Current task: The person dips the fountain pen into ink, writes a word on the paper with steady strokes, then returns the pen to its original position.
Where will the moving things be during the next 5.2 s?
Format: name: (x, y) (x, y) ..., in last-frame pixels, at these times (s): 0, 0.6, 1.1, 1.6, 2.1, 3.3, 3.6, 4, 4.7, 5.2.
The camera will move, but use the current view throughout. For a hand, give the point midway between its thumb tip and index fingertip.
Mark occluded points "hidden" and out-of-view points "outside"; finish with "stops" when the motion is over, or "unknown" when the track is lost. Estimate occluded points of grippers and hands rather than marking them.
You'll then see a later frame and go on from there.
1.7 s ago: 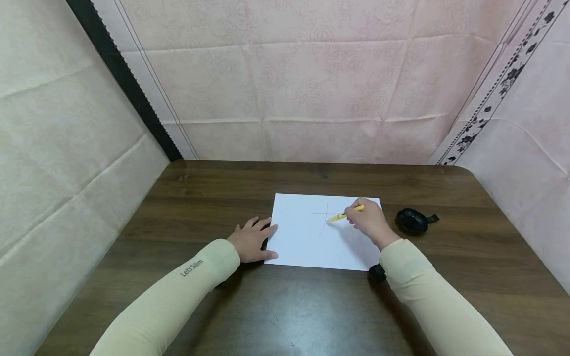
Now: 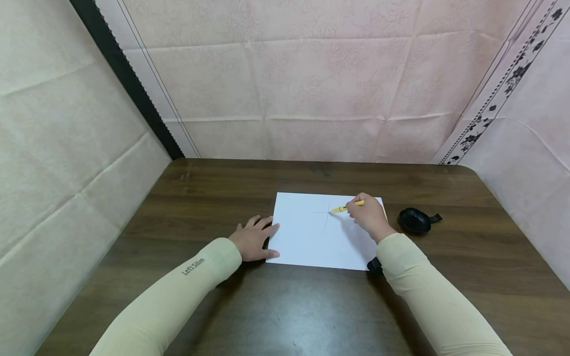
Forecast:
yellow fountain pen: (347, 207) (348, 207) (348, 211) (350, 212) (352, 215) (357, 220) (358, 222) (360, 224) (364, 227) (367, 228)
right hand: (347, 206) (348, 206) (349, 208) (350, 211) (352, 213) (357, 219) (359, 221) (360, 222) (365, 225) (367, 226)

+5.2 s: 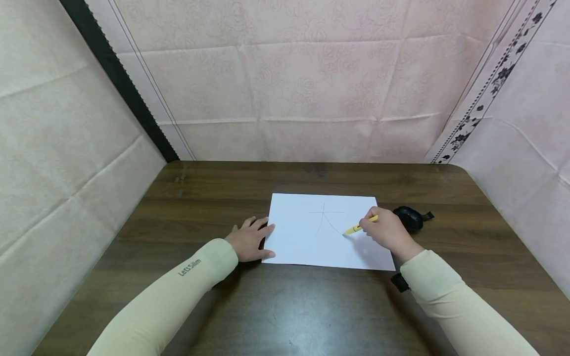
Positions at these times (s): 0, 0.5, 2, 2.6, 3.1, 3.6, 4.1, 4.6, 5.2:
yellow fountain pen: (361, 226) (363, 226) (388, 209) (396, 206) (404, 206) (416, 207) (423, 206) (430, 208) (436, 210)
right hand: (361, 225) (363, 225) (387, 208) (395, 204) (403, 205) (415, 206) (423, 207) (430, 210) (435, 214)

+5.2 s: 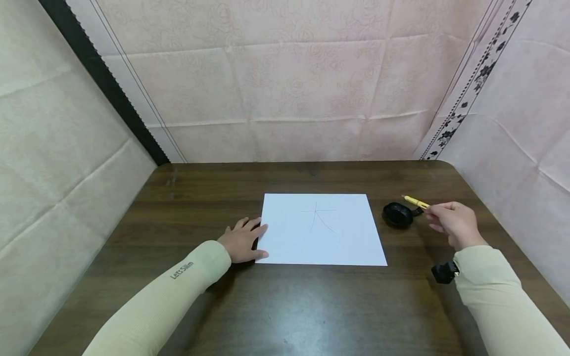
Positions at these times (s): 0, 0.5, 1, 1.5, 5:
yellow fountain pen: (425, 206) (428, 209) (431, 214) (431, 216) hidden
right hand: (424, 209) (428, 211) (431, 216) (431, 218) unknown

